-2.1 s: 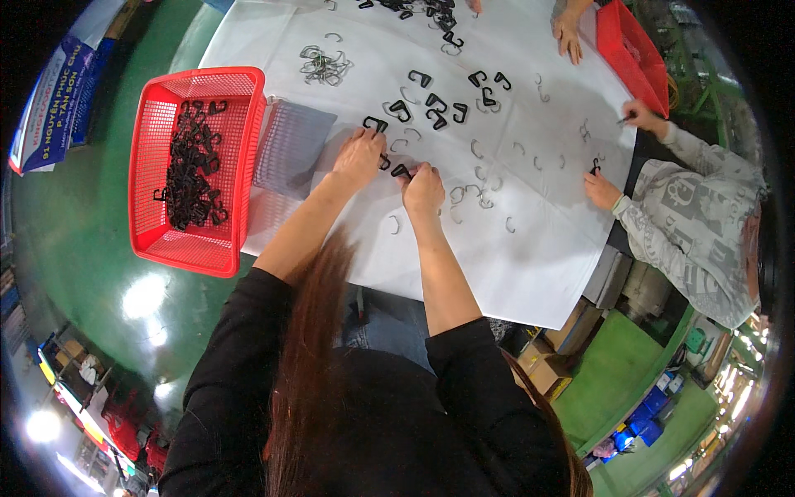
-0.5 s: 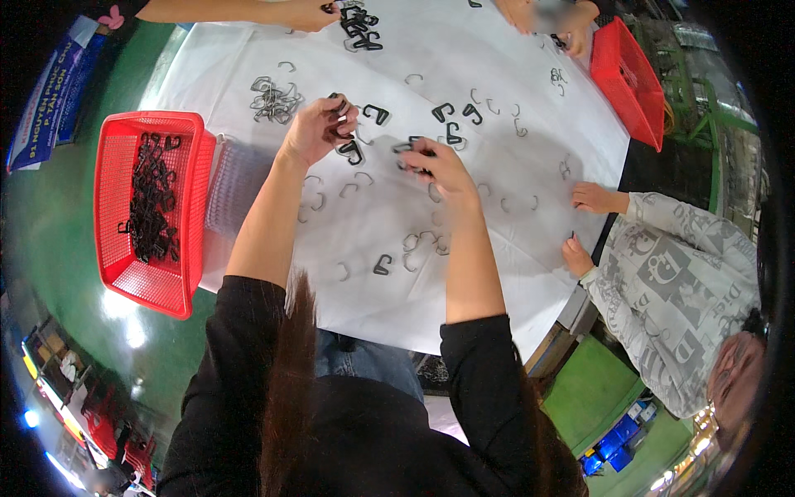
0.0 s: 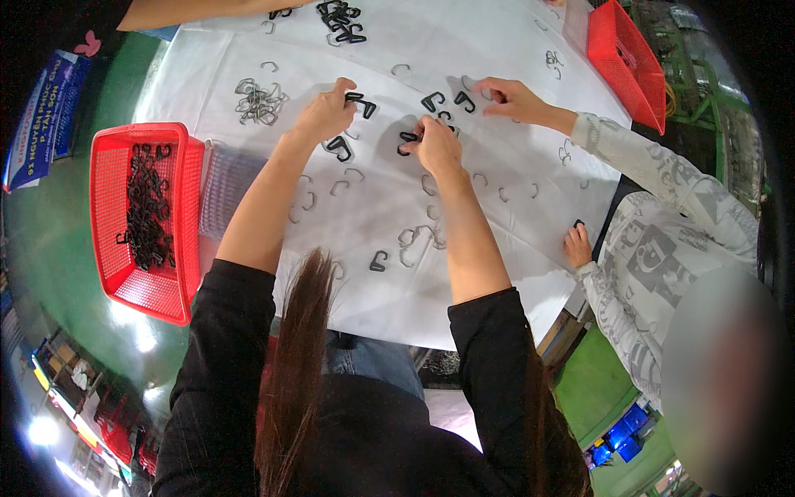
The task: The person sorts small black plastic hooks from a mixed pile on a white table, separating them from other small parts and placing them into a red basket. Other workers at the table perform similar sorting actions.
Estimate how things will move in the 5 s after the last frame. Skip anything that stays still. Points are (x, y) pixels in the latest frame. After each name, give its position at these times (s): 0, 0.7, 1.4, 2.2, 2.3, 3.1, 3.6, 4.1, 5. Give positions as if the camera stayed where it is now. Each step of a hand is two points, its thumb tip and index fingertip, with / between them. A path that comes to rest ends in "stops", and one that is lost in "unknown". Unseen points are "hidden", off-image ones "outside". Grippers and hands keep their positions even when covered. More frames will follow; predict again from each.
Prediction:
pile of thin metal clips: (260, 102) (260, 102) (260, 102) (260, 102) (260, 102) (281, 99) (368, 104) (425, 235) (425, 235)
black plastic hook: (379, 261) (379, 261) (381, 259) (252, 221) hidden hidden hidden hidden hidden
black plastic hook: hidden (373, 84) (373, 84) (373, 84) (373, 84) (373, 84) (379, 93) (160, 141) hidden
bunch of black plastic hooks: (349, 102) (308, 163) (288, 170) (167, 254) hidden hidden hidden hidden hidden
bunch of black plastic hooks: (410, 140) (375, 118) (384, 250) (262, 212) (164, 209) hidden hidden hidden hidden
left hand: (349, 105)/(349, 90) (313, 150)/(320, 147) (313, 156)/(303, 162) (176, 251)/(168, 241) (182, 265)/(174, 255) (266, 89)/(244, 70) (392, 102)/(381, 82) (175, 136)/(167, 136) (402, 213)/(413, 187)
right hand: (404, 146)/(419, 131) (371, 131)/(382, 118) (377, 252)/(393, 240) (250, 220)/(269, 206) (157, 221)/(169, 193) (396, 283)/(443, 275) stops

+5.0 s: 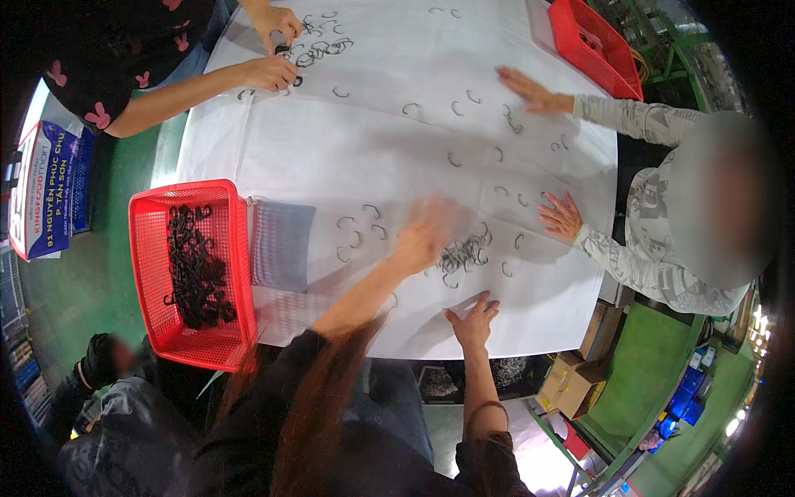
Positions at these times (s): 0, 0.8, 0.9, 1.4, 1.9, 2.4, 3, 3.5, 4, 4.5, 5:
pile of thin metal clips: (463, 253) (463, 253) (463, 253) (463, 253) (463, 253) (463, 253) (463, 253) (463, 253) (518, 253) (509, 299) (509, 299)
left hand: (444, 234)/(448, 207) (368, 282)/(341, 266) (370, 286)/(341, 273) (384, 251)/(360, 228) (289, 163)/(266, 150) (268, 153)/(244, 152) (460, 139)/(461, 119) (358, 151)/(337, 134) (523, 260)/(527, 235) (357, 205)/(341, 181) (378, 134)/(359, 104)
right hand: (445, 314)/(490, 292) (445, 312)/(487, 285) (447, 313)/(486, 284) (481, 316)/(487, 298) (424, 227)/(439, 204) (431, 230)/(444, 210) (433, 230)/(446, 209) (434, 223)/(445, 205) (509, 282)/(522, 267) (474, 306)/(484, 288) (424, 294)/(437, 273)

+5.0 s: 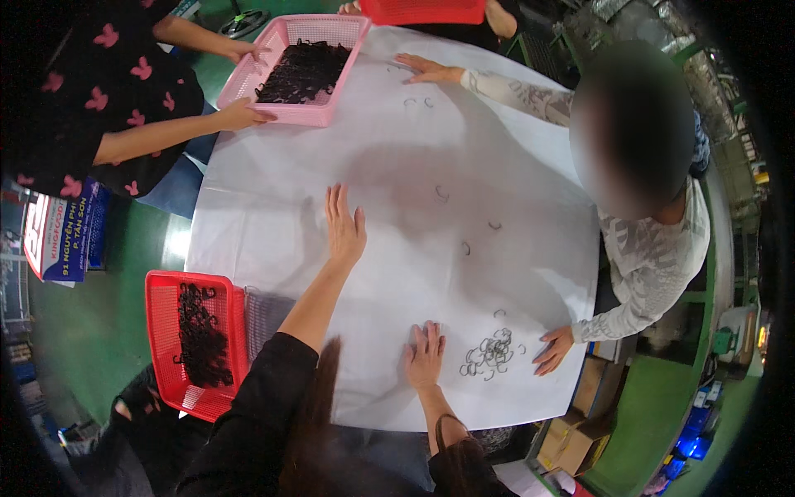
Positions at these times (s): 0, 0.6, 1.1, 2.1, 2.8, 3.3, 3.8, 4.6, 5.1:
grey rectangular pad: (267, 318) (267, 318) (267, 318) (267, 318) (267, 318) (276, 307) (389, 368) (541, 361) (544, 355)
left hand: (360, 210)/(345, 187) (389, 207)/(379, 186) (481, 253)/(487, 233) (427, 368)/(440, 358) (441, 372)/(451, 363) (296, 332)/(248, 316) (372, 385)/(375, 348) (497, 382)/(515, 368) (532, 365)/(553, 343)
right hand: (409, 346)/(418, 326) (407, 346)/(416, 325) (408, 342)/(414, 323) (453, 473)/(456, 463) (446, 474)/(448, 467) (446, 488)/(446, 487) (512, 395)/(530, 390) (447, 494)/(456, 492) outside

